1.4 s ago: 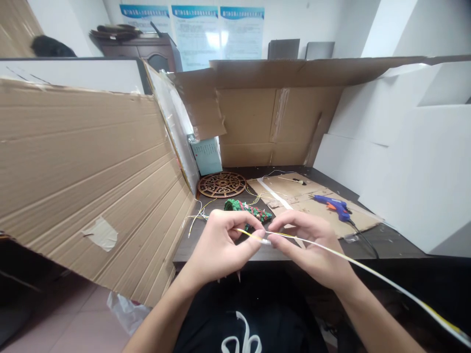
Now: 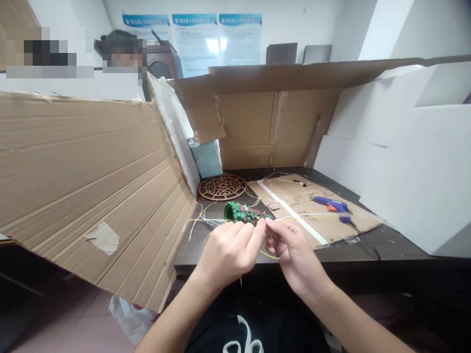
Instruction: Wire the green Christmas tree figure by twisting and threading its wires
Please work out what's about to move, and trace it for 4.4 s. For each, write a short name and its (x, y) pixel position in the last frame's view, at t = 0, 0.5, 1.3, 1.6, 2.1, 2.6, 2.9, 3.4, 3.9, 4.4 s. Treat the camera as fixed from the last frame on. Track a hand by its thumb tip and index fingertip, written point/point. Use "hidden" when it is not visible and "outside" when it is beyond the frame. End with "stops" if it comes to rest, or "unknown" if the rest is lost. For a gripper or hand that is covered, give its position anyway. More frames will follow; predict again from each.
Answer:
yellow and white wire pair: (309, 215) (306, 262) (283, 222) (298, 234) (306, 230) (315, 234) (331, 260) (323, 232) (289, 224) (289, 231)
yellow and white wire pair: (265, 254) (248, 237) (241, 246) (242, 250) (264, 263) (245, 248) (242, 236) (236, 233) (230, 213) (227, 216)
left hand: (261, 229)/(264, 223) (266, 234)/(270, 237) (271, 283)/(263, 279) (264, 295)/(268, 291) (256, 238)/(262, 225) (263, 240)/(263, 248) (269, 244)/(266, 252) (248, 212)/(243, 214) (243, 213)/(234, 216) (244, 215)/(234, 225)
right hand: (267, 220)/(269, 237) (267, 234)/(272, 236) (269, 273)/(267, 264) (267, 287)/(263, 271) (266, 225)/(264, 233) (265, 244)/(260, 237) (272, 244)/(270, 245) (267, 215)/(266, 219) (260, 210)/(259, 215) (260, 216)/(259, 219)

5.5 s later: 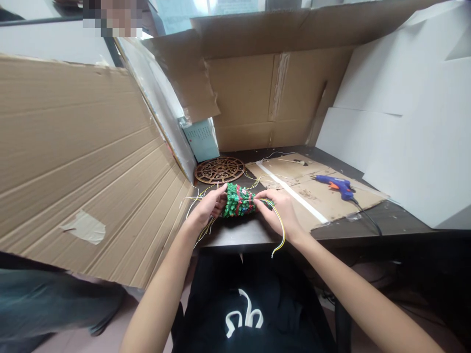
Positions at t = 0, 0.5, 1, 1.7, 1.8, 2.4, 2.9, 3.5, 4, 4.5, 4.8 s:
yellow and white wire pair: (280, 219) (271, 224) (265, 222) (266, 218) (265, 218) (276, 204) (263, 192) (270, 195) (267, 199) (265, 207) (250, 197)
yellow and white wire pair: (208, 226) (206, 228) (206, 229) (205, 231) (207, 229) (203, 231) (196, 204) (196, 247) (197, 239) (203, 234) (198, 240)
left hand: (232, 185)/(220, 199) (230, 193)/(217, 201) (231, 199)/(216, 200) (241, 207)/(230, 209) (239, 208)/(232, 209) (228, 207)/(221, 211) (207, 210)/(207, 215) (222, 210)/(219, 213) (231, 204)/(232, 208) (232, 204)/(233, 208) (224, 204)/(223, 207)
right hand: (256, 201)/(255, 202) (255, 206)/(255, 208) (255, 204)/(251, 206) (250, 201)/(246, 201) (250, 201)/(246, 200) (253, 196)/(252, 195) (264, 190)/(265, 192) (257, 194)/(257, 194) (254, 199)/(252, 198) (248, 202)/(247, 202) (251, 196)/(254, 199)

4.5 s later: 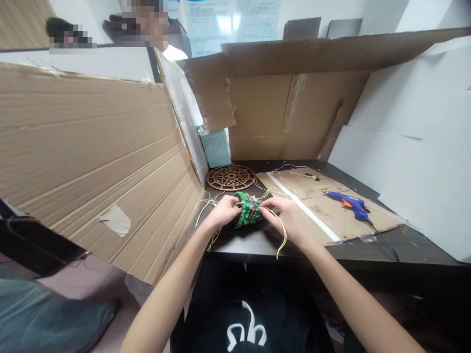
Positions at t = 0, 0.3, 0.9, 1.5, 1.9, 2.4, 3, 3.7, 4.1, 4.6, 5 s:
yellow and white wire pair: (277, 218) (262, 206) (223, 207) (228, 211) (227, 209) (227, 208) (220, 205) stops
yellow and white wire pair: (214, 238) (209, 243) (189, 249) (200, 251) (199, 249) (196, 249) (220, 251) (266, 254) (319, 266) (299, 269) (314, 247)
left hand: (244, 211)/(244, 215) (237, 210)/(235, 214) (214, 213)/(210, 217) (237, 215)/(239, 217) (233, 210)/(229, 214) (228, 209)/(225, 212) (226, 212)/(220, 227) (285, 260)/(283, 249) (269, 284)/(267, 322) (271, 278)/(269, 323) (260, 235)/(251, 224)
right hand: (261, 211)/(259, 211) (265, 205)/(266, 209) (271, 209)/(270, 209) (258, 213)/(255, 214) (257, 211)/(255, 212) (257, 211)/(254, 211) (267, 229)/(264, 227) (253, 303)/(253, 300) (269, 298)/(263, 283) (274, 292)/(267, 270) (289, 254)/(289, 257)

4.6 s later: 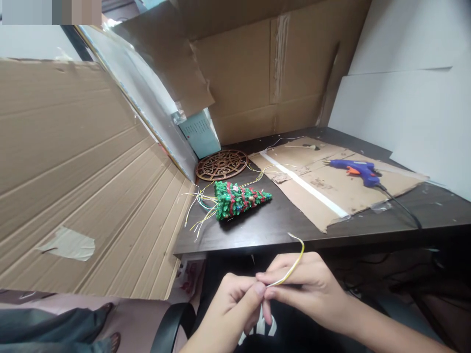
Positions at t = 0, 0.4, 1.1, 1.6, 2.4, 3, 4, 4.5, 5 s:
green Christmas tree figure: (238, 200) (238, 200) (238, 209) (237, 210) (232, 212) (227, 212) (225, 212) (220, 215) (228, 212)
yellow and white wire pair: (296, 265) (313, 236) (309, 221) (297, 221) (257, 198) (255, 197) (261, 201) (251, 205) (226, 207)
left hand: (263, 282)/(268, 330) (246, 232)/(236, 219) (223, 199)/(222, 177) (227, 214)/(217, 188) (234, 220)/(219, 196) (233, 220)/(218, 197) (228, 211)/(228, 205) (224, 210)/(226, 210) (192, 216)/(194, 220)
right hand: (268, 298)/(254, 278) (283, 248)/(283, 252) (281, 232)/(278, 235) (271, 229)/(266, 228) (237, 204)/(232, 206) (232, 207)/(229, 209) (231, 210)/(223, 204) (228, 212)/(222, 206) (246, 193)/(247, 198)

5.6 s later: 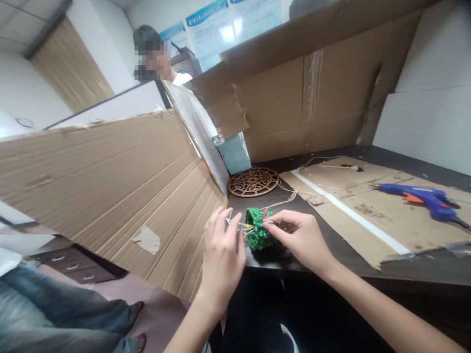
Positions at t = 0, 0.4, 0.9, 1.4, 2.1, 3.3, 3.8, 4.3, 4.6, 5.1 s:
green Christmas tree figure: (260, 228) (262, 225) (263, 224) (276, 224) (276, 224) (268, 222) (268, 222) (267, 221) (266, 233) (267, 231)
yellow and white wire pair: (288, 190) (288, 190) (288, 190) (288, 190) (287, 192) (312, 310) (308, 292) (340, 221) (315, 225) (292, 228)
left hand: (237, 228)/(243, 215) (250, 227)/(255, 218) (251, 229)/(260, 226) (241, 217)/(245, 214) (264, 238)/(265, 206) outside (333, 325)/outside (257, 229)/(250, 225) (252, 210)/(241, 228) (249, 204)/(245, 204)
right hand: (265, 225)/(263, 227) (267, 219)/(266, 223) (269, 220)/(266, 223) (317, 179)/(317, 184) (290, 189)/(290, 191) (307, 319)/(300, 317) (316, 311)/(310, 320) (350, 247)/(345, 249) (322, 245)/(321, 246) (300, 231)/(300, 236)

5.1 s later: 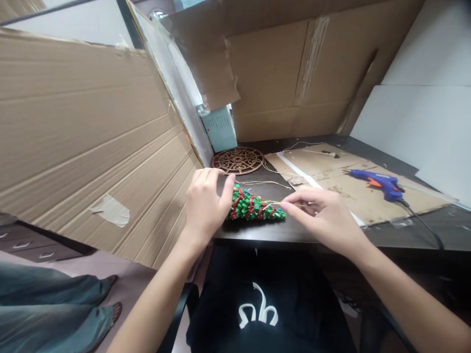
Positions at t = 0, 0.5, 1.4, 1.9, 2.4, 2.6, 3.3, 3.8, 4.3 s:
green Christmas tree figure: (250, 206) (243, 204) (243, 204) (244, 201) (238, 204) (238, 204) (233, 206) stops
yellow and white wire pair: (274, 203) (289, 243) (253, 234) (291, 238) (287, 252) (286, 249) (241, 203) (242, 205) hidden
left hand: (234, 178)/(230, 179) (260, 251)/(266, 248) (252, 230)/(249, 245) (233, 202)/(227, 195) (232, 210)/(225, 203) (232, 210)/(226, 202) (230, 211)/(225, 203) (232, 209)/(225, 202) (234, 208)/(237, 201)
right hand: (283, 206)/(282, 211) (275, 244)/(276, 253) (258, 234)/(257, 237) (263, 199)/(263, 203) (254, 210)/(255, 216) (254, 209)/(257, 215) (251, 210)/(256, 211) (252, 208)/(255, 215) (256, 210)/(249, 214)

